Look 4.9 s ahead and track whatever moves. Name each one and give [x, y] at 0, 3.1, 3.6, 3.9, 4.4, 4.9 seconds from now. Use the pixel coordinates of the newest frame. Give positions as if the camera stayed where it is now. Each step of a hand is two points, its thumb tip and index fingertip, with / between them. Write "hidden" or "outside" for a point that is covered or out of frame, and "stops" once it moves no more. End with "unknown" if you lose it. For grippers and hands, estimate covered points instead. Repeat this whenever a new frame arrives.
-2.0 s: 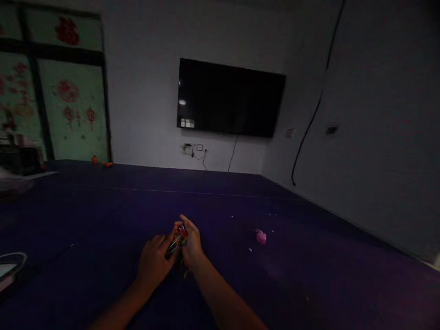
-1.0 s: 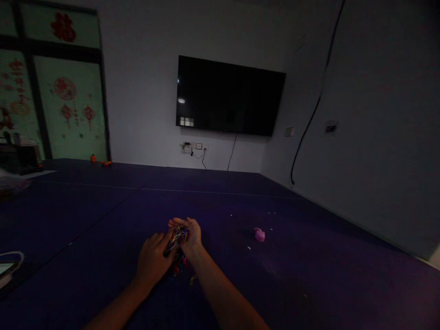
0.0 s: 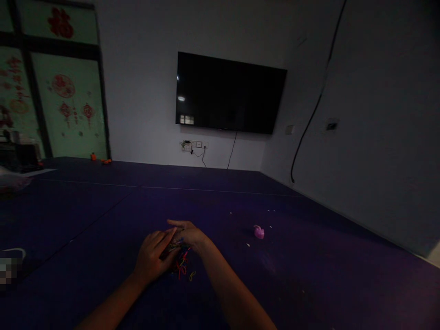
small clear plastic container: [172, 245] [155, 224] [179, 243] [179, 242] [174, 239] [173, 242]
bunch of colorful paper clips: [182, 267] hidden [192, 230] [189, 231] [182, 232] [181, 237]
left hand: [176, 248]/[177, 230] [161, 229]/[156, 218] [180, 246]/[182, 231] [180, 246]/[180, 231] [175, 242]/[175, 229] [175, 244]/[177, 232]
right hand: [170, 240]/[165, 224] [187, 230]/[183, 223] [197, 215]/[194, 218] unknown

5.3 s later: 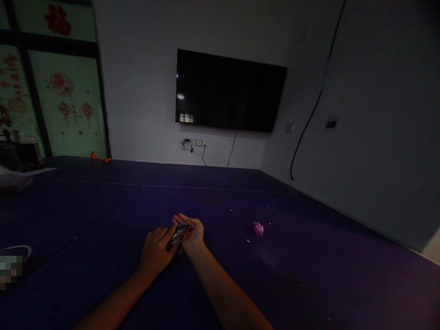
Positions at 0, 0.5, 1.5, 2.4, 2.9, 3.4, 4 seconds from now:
small clear plastic container: [175, 238] [174, 240] [170, 236] [168, 237] [143, 221] [149, 221] [154, 222]
bunch of colorful paper clips: [187, 233] [186, 231] [184, 227] [174, 262] [174, 262] [172, 266] [166, 242]
left hand: [178, 239]/[178, 227] [178, 241]/[179, 229] [178, 238]/[176, 223] [177, 240]/[175, 223] [151, 222]/[144, 214] [156, 222]/[150, 213] [160, 223]/[154, 214]
right hand: [188, 219]/[180, 216] [183, 214]/[175, 216] [192, 209]/[187, 202] [177, 226]/[173, 209] [162, 240]/[160, 238] [163, 289]/[173, 241] [170, 256]/[151, 254]

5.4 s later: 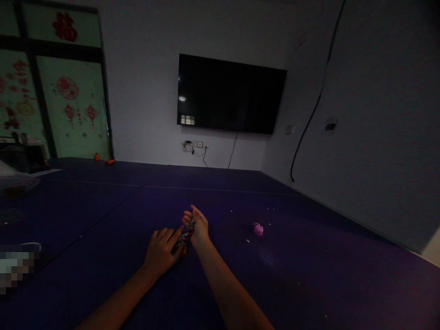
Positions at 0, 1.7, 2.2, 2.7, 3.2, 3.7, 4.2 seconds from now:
small clear plastic container: [182, 237] [145, 221] [153, 222] [156, 221] [158, 222] [160, 224] [183, 240]
bunch of colorful paper clips: [190, 225] hidden [181, 253] hidden hidden hidden hidden
left hand: [182, 243]/[183, 230] [152, 221]/[145, 215] [159, 222]/[153, 215] [162, 223]/[156, 215] [163, 224]/[157, 215] [165, 225]/[159, 215] [187, 243]/[186, 227]
right hand: [193, 208]/[192, 207] [164, 246]/[160, 247] [179, 233]/[178, 239] [169, 283]/[171, 244] [167, 250]/[158, 239] [178, 251]/[158, 243] [195, 218]/[197, 207]

